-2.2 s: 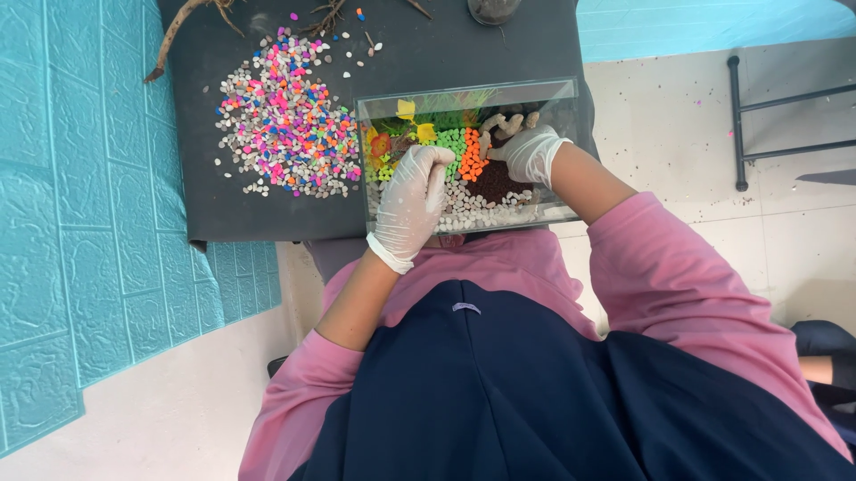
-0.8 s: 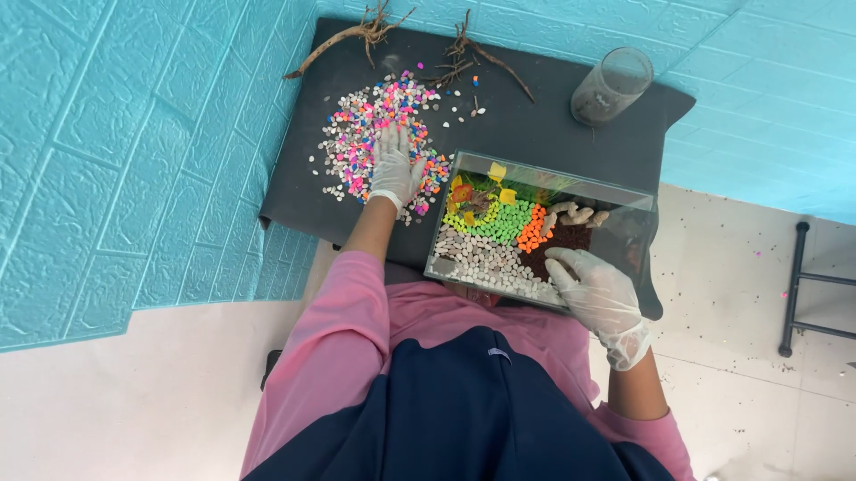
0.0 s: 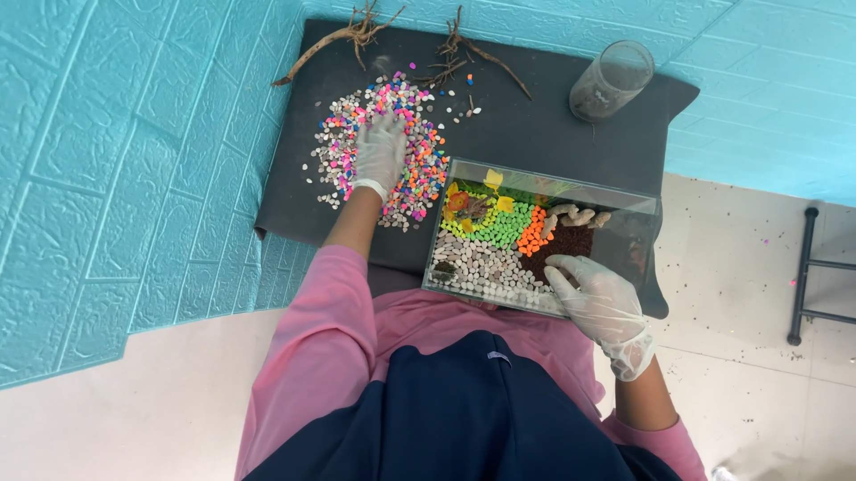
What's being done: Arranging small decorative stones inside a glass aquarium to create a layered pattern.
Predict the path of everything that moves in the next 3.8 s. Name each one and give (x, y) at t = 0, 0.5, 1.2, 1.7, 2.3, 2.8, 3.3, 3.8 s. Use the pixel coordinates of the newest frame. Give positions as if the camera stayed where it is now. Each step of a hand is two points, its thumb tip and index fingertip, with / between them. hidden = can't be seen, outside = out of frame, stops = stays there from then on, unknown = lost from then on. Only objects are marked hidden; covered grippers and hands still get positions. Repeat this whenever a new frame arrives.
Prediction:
small orange pebbles: hidden hidden hidden hidden (401, 139) (547, 237) (527, 249) (524, 247)
left hand: (405, 137)/(406, 118) (391, 125)/(387, 115) (386, 122)/(385, 119) (386, 126)/(381, 121) (406, 142)/(404, 132) (555, 246)/(556, 233) (534, 254)/(539, 240) (530, 253)/(534, 240)
right hand: (549, 267)/(547, 260) (547, 265)/(547, 259) (550, 267)/(549, 264) (551, 268)/(551, 266) (568, 265)/(558, 261) (556, 246)/(548, 236) (590, 222)/(592, 214) (579, 226)/(582, 225)

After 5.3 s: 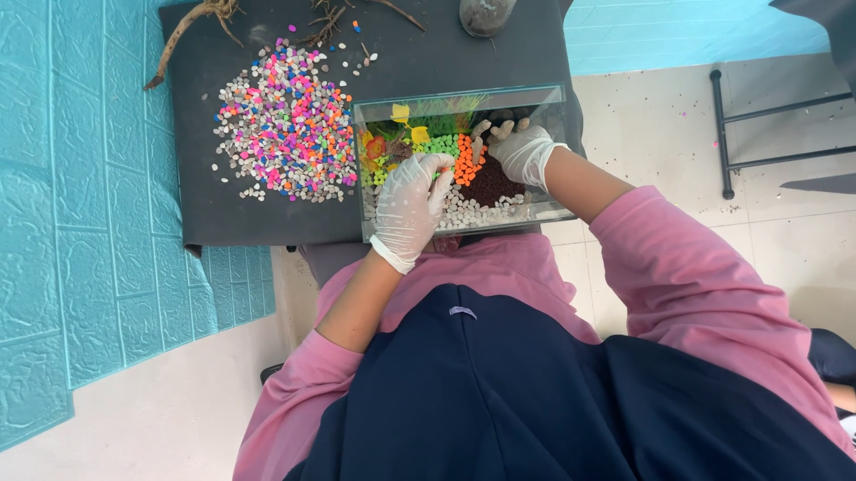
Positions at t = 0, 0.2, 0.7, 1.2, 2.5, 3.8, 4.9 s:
left hand: (449, 173)/(449, 166) (447, 172)/(448, 165) (448, 172)/(449, 166) (445, 173)/(446, 159) (451, 174)/(454, 160) (305, 141)/(302, 128) (315, 137)/(317, 130)
right hand: (505, 148)/(493, 137) (506, 148)/(494, 137) (503, 146)/(493, 133) (502, 141)/(496, 128) (506, 135)/(511, 135) (483, 169)/(481, 160) (483, 175)/(481, 171)

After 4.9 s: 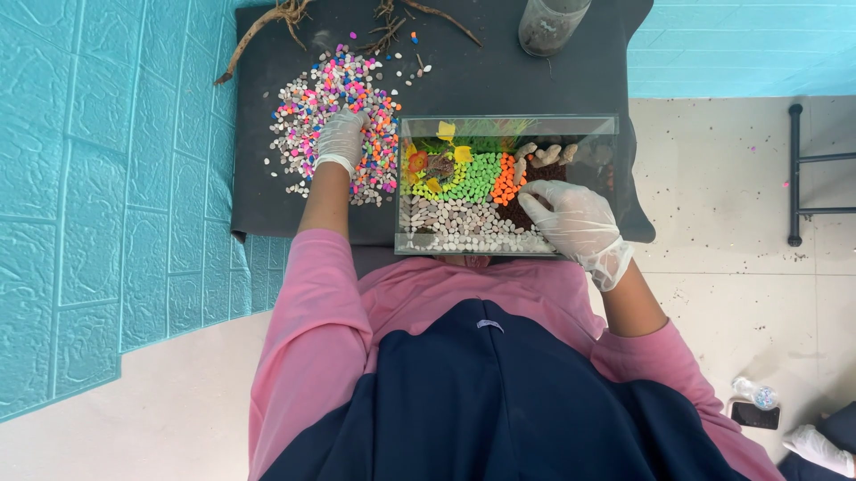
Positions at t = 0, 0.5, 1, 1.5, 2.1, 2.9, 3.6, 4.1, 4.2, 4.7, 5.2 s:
small orange pebbles: hidden hidden (493, 154) (517, 173) (501, 189) (540, 167) hidden hidden hidden hidden hidden
left hand: (363, 138)/(366, 131) (358, 118)/(356, 113) (492, 155)/(500, 152) (516, 177)/(515, 173) (504, 194)/(503, 187) (541, 170)/(538, 160) (520, 195)/(520, 193) (513, 207)/(506, 210) (514, 206)/(506, 210) (511, 210)/(502, 214) (511, 210)/(500, 214)
right hand: (523, 200)/(521, 194) (530, 187)/(530, 185) (512, 164)/(506, 151) (532, 177)/(531, 163) (554, 170)/(555, 164) (543, 163)/(534, 154) (541, 167)/(540, 165) (551, 151)/(556, 153) (542, 149)/(551, 158) (544, 166)/(537, 152) (543, 176)/(534, 160)

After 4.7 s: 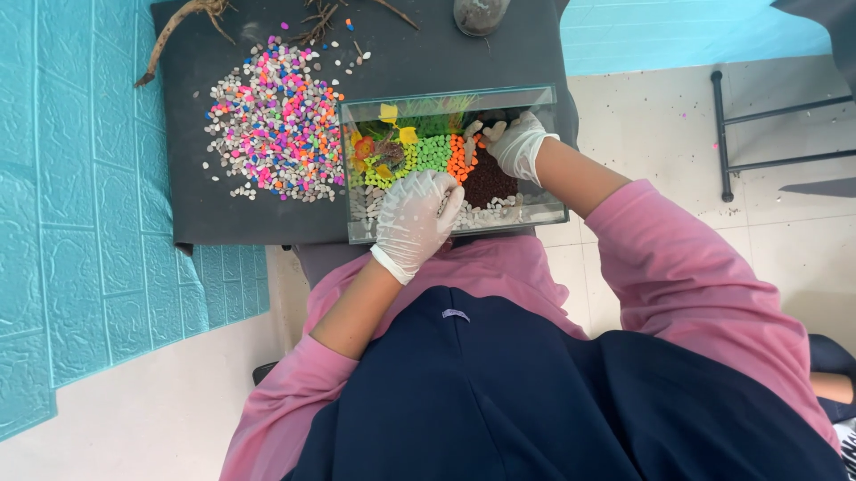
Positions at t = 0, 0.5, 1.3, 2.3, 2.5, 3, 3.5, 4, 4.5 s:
left hand: (461, 188)/(453, 194) (462, 189)/(451, 194) (276, 158)/(280, 148) (319, 140)/(313, 139) (317, 143)/(311, 140) (320, 152)/(319, 140) (325, 159)/(321, 150) (323, 157)/(316, 149) (305, 145)/(301, 141)
right hand: (493, 148)/(486, 134) (494, 157)/(483, 142) (474, 192)/(468, 182) (468, 186)/(466, 180) (468, 187)/(468, 179) (469, 185)/(471, 178) (471, 186)/(473, 181) (474, 184)/(475, 180) (492, 154)/(484, 161)

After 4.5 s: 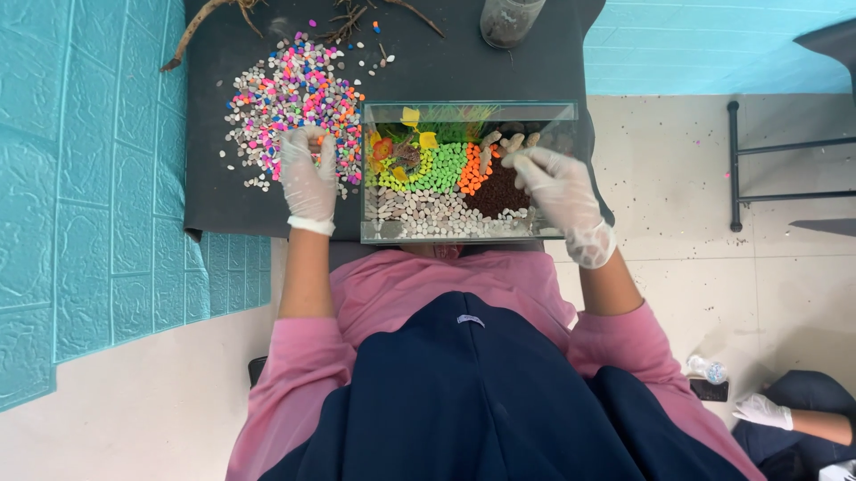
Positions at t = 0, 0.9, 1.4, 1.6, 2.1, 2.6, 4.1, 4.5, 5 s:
small orange pebbles: hidden (450, 166) (455, 170) (455, 170) (472, 172) (472, 178) (469, 171) stops
left hand: (324, 139)/(321, 134) (454, 169)/(456, 162) (460, 173)/(460, 167) (459, 172)/(460, 167) (464, 177)/(470, 168) stops
right hand: (511, 162)/(503, 169) (505, 169)/(502, 168) (509, 164)/(509, 158) (501, 165)/(501, 158) (489, 164)/(485, 158) (469, 185)/(463, 169) (527, 169)/(517, 147) (522, 169)/(516, 148) (515, 167)/(516, 149)

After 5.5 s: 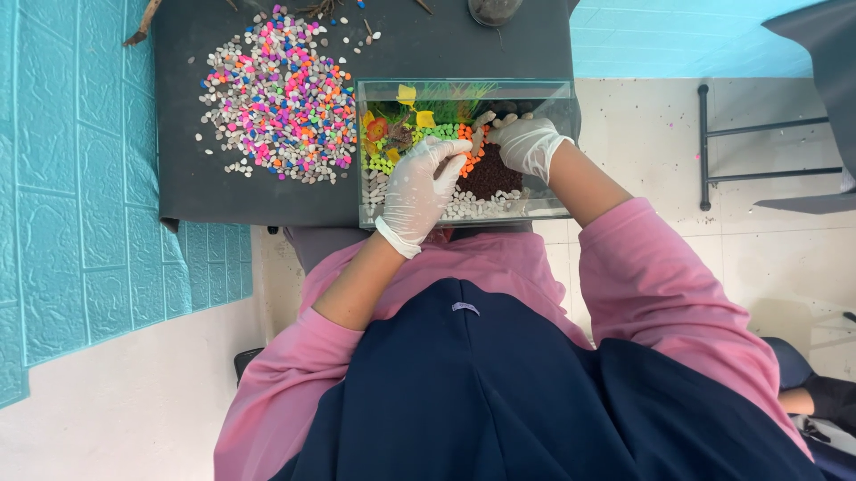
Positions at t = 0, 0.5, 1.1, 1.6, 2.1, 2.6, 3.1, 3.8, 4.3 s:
left hand: (462, 157)/(469, 146) (459, 152)/(461, 143) (463, 155)/(462, 154) (464, 155)/(466, 154) (465, 156)/(466, 154) (463, 156)/(465, 156) (473, 161)/(472, 160) (313, 141)/(304, 129) (310, 139)/(302, 133)
right hand: (499, 148)/(505, 135) (495, 142)/(505, 134) (483, 168)/(473, 156) (504, 146)/(507, 146) (502, 136)/(509, 136) (508, 155)/(501, 142) (488, 161)/(488, 156) (475, 174)/(473, 167) (474, 176)/(474, 169)

